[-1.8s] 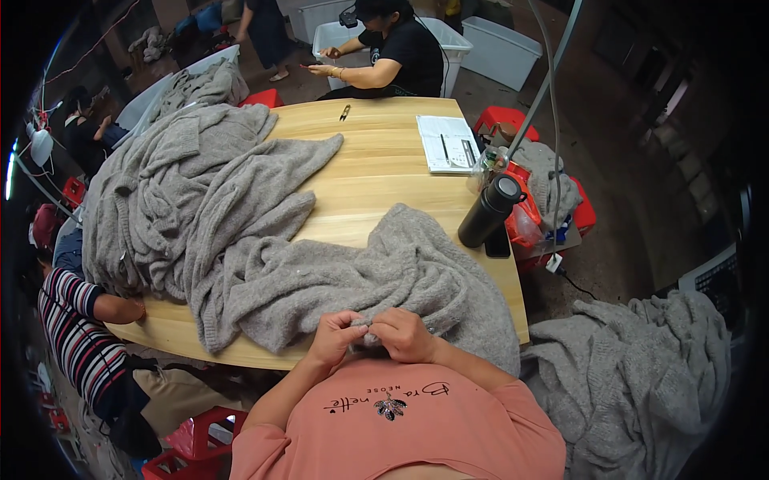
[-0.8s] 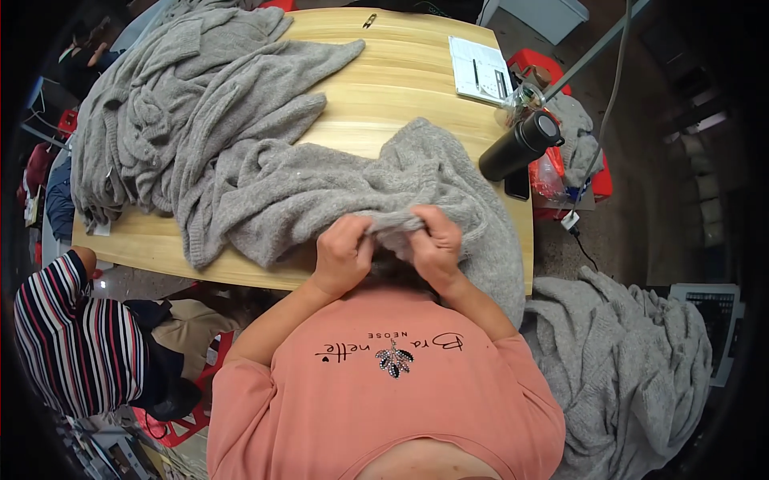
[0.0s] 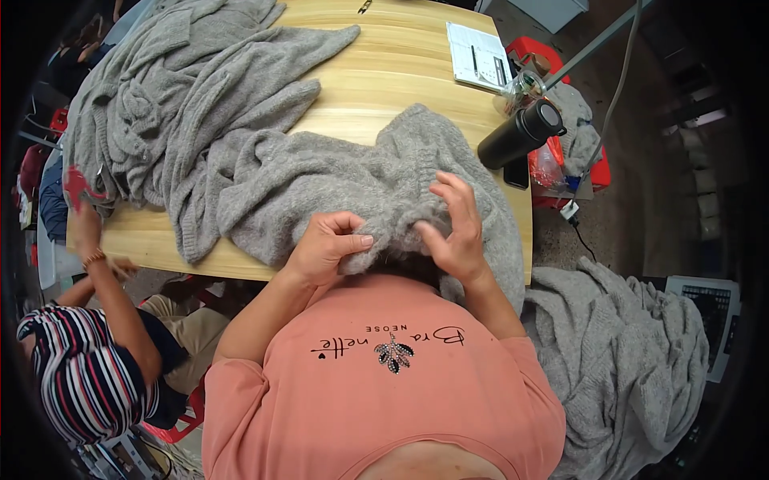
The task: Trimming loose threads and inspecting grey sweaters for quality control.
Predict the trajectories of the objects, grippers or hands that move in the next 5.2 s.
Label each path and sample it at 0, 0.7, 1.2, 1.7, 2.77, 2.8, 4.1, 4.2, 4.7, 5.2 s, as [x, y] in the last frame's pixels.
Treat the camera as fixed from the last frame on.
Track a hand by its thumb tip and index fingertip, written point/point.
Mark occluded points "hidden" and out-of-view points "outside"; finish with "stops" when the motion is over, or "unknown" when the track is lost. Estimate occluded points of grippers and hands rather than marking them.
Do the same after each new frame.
left hand: [369, 242]/[369, 237] [363, 230]/[364, 239] [353, 223]/[353, 235] [399, 233]/[393, 243] [366, 235]/[373, 228] [366, 234]/[372, 227] [359, 243]/[364, 234] [358, 244]/[364, 236] [366, 249]/[374, 246] [353, 251]/[359, 254]
right hand: [422, 221]/[433, 184] [387, 244]/[399, 227] [452, 245]/[443, 233] [412, 261]/[409, 259] [383, 243]/[378, 232] [385, 241]/[378, 231] [388, 243]/[376, 234] [386, 247]/[381, 239] [389, 247]/[385, 236] [406, 247]/[403, 243]

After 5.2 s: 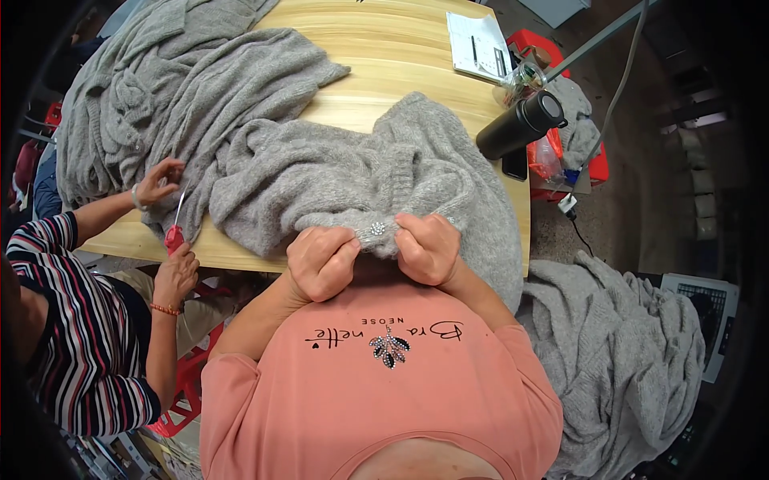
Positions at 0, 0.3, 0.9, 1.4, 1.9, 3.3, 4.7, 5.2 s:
grey knit sweater with sparkly buttons: [375, 181] [379, 182] [379, 183] [377, 183] [378, 185] [381, 184] [410, 197] [428, 194]
left hand: [349, 241]/[356, 244] [329, 225]/[338, 219] [346, 227]/[349, 221] [378, 229]/[379, 235] [373, 220]/[371, 242] [354, 225]/[358, 214] [335, 220]/[336, 215] [354, 230]/[358, 227]
right hand: [403, 237]/[401, 233] [427, 233]/[424, 232] [419, 238]/[416, 211] [393, 233]/[391, 232] [395, 226]/[394, 232] [411, 225]/[409, 230] [432, 212]/[429, 215] [375, 238]/[388, 232]

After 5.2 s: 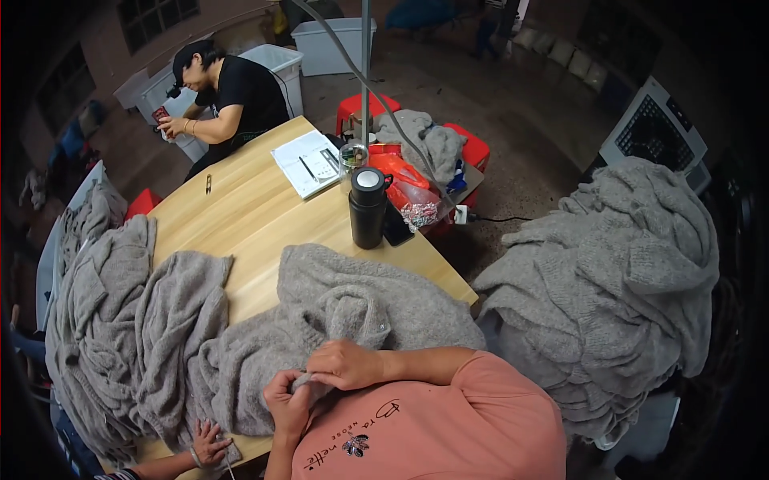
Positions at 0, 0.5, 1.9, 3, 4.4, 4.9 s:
grey knit sweater with sparkly buttons: [330, 326] [312, 333] [308, 345] [300, 337] stops
left hand: [304, 383]/[304, 380] [310, 388]/[312, 385] [262, 392]/[267, 379] [311, 369]/[307, 358] [307, 372]/[305, 369] [289, 369]/[287, 363]
right hand: [315, 382]/[321, 372] [324, 378]/[323, 375] [372, 316]/[351, 317] [321, 363]/[315, 361] [337, 361]/[319, 364] [325, 353]/[310, 349]

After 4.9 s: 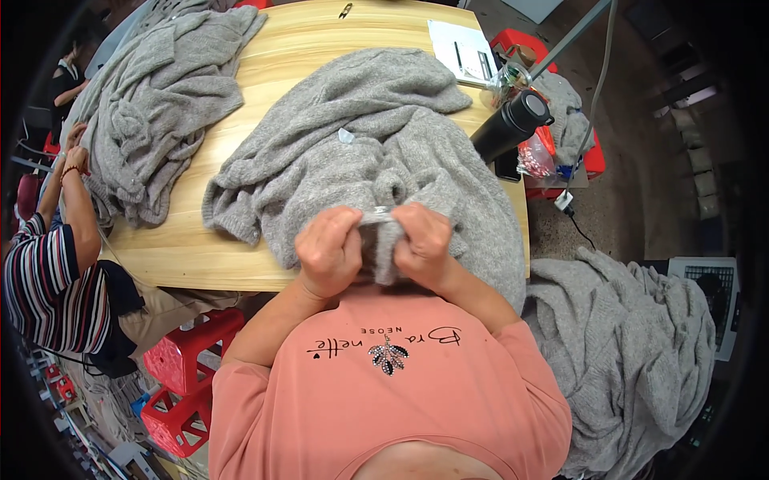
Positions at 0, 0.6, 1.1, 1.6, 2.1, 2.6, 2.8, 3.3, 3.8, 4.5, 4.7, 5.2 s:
left hand: [351, 222]/[358, 213] [360, 220]/[364, 215] [373, 243]/[379, 237] [383, 242]/[386, 239] [343, 218]/[347, 212] [385, 225]/[382, 225] [387, 233]/[391, 230] [380, 231]/[387, 221] [370, 228]/[380, 214] [368, 226]/[375, 220] [369, 231]/[377, 222] [383, 255]/[382, 244]
right hand: [402, 228]/[394, 215] [464, 227]/[451, 209] [397, 243]/[395, 235] [394, 235]/[392, 231] [449, 231]/[433, 217] [436, 251]/[419, 248] [408, 248]/[398, 242] [396, 230]/[391, 225] [395, 227]/[385, 211] [391, 234]/[395, 234] [390, 225]/[392, 222] [397, 250]/[399, 235]

